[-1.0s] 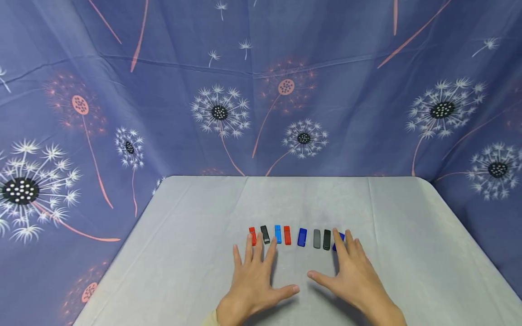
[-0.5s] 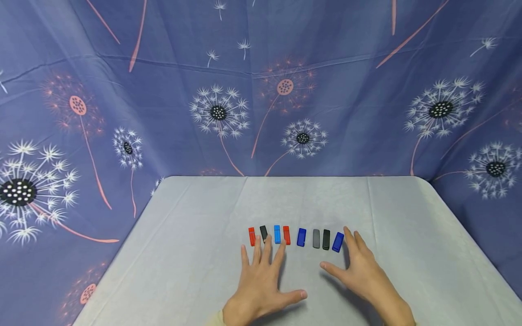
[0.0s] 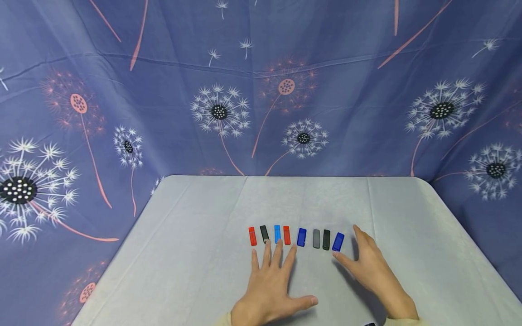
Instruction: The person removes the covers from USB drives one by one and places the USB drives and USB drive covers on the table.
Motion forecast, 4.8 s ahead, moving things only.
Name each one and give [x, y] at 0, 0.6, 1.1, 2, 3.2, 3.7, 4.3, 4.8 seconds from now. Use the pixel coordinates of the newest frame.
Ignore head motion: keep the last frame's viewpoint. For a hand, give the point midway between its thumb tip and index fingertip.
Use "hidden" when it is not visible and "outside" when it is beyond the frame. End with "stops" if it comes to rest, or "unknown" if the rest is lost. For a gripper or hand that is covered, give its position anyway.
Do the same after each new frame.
blue USB drive: [338, 244] [338, 244] [336, 244] [343, 249] [297, 242] [288, 250] stops
blue USB cap: [340, 235] [340, 235] [340, 235] [342, 238] [286, 240] [276, 249] stops
right hand: [351, 241] [353, 237] [348, 237] [349, 243] [299, 246] [288, 254] stops

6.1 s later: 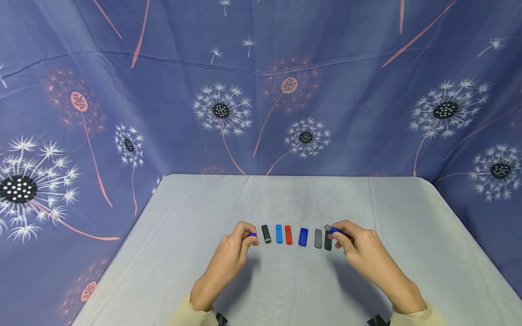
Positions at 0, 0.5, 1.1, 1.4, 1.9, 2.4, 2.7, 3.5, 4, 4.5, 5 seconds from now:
blue USB drive: [334, 231] [338, 230] [341, 222] [344, 217] [351, 211] [355, 206] [355, 205] [354, 216] [354, 219] [354, 224] [355, 225]
blue USB cap: [253, 235] [254, 231] [277, 225] [292, 219] [311, 212] [323, 201] [333, 199] [343, 210] [343, 212] [342, 215] [345, 219]
left hand: [261, 237] [264, 236] [283, 230] [299, 223] [318, 214] [332, 201] [342, 200] [351, 209] [351, 211] [350, 216] [352, 218]
right hand: [338, 235] [340, 233] [346, 225] [349, 220] [358, 211] [362, 203] [363, 202] [362, 214] [362, 218] [363, 223] [363, 227]

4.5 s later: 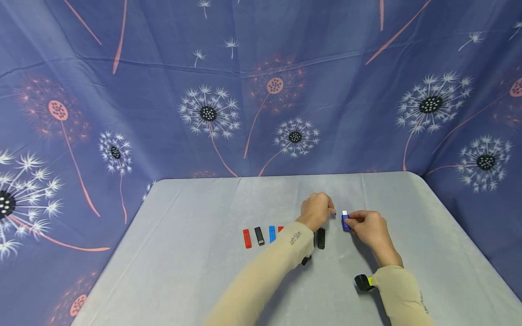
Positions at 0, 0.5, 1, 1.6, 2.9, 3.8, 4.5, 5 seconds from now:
left hand: [341, 214] [344, 216] [347, 216] [347, 216] [345, 208] [331, 230] [289, 241] [274, 249]
right hand: [354, 221] [355, 224] [356, 225] [355, 225] [363, 222] [350, 231] [333, 234] [327, 240]

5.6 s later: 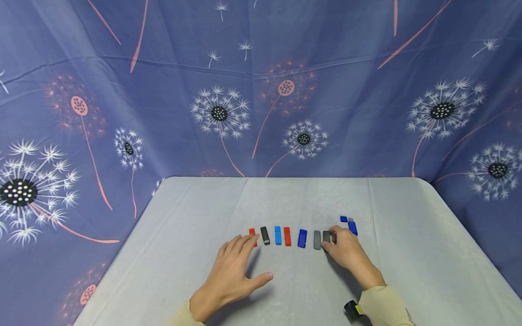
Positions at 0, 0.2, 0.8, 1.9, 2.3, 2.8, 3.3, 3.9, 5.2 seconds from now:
black USB drive: [327, 242] [328, 242] [331, 241] [323, 253] [320, 256] [317, 260] [317, 260] [315, 258] [311, 267]
black USB cap: [326, 234] [328, 233] [325, 234] [312, 249] [309, 252] [306, 258] [304, 262] [299, 259] [293, 266]
left hand: [270, 256] [266, 256] [256, 255] [297, 245] [316, 251] [318, 259] [321, 264] [313, 260] [307, 274]
right hand: [333, 241] [334, 240] [335, 246] [324, 257] [323, 258] [320, 262] [316, 263] [309, 264] [304, 274]

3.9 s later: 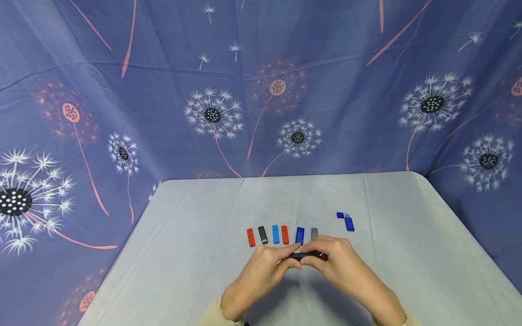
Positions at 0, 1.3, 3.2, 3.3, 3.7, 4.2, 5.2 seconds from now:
black USB drive: [308, 255] [305, 263] hidden [335, 239] [337, 242] [340, 233] [338, 203]
black USB cap: [294, 256] [288, 263] [248, 246] [254, 246] [250, 240] [260, 233] [289, 195]
left hand: [308, 257] [303, 271] [260, 252] [262, 250] [262, 242] [268, 232] [295, 195]
right hand: [304, 261] [299, 271] unknown

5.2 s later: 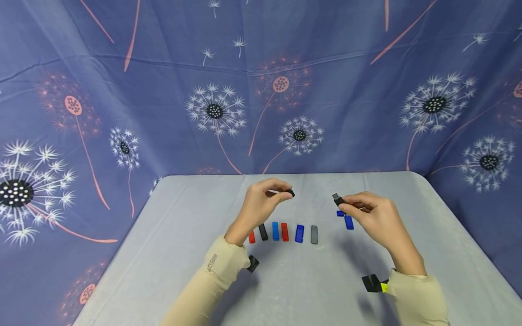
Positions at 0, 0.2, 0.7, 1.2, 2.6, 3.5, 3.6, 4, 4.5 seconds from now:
black USB drive: [339, 201] [342, 195] [342, 184] [339, 198] [338, 212] [336, 221] stops
black USB cap: [291, 192] [297, 187] [311, 174] [317, 186] [322, 206] [326, 213] stops
left hand: [297, 192] [303, 187] [318, 174] [327, 185] [332, 205] [335, 212] stops
right hand: [347, 205] [349, 198] [350, 186] [346, 199] [346, 215] [345, 225] stops

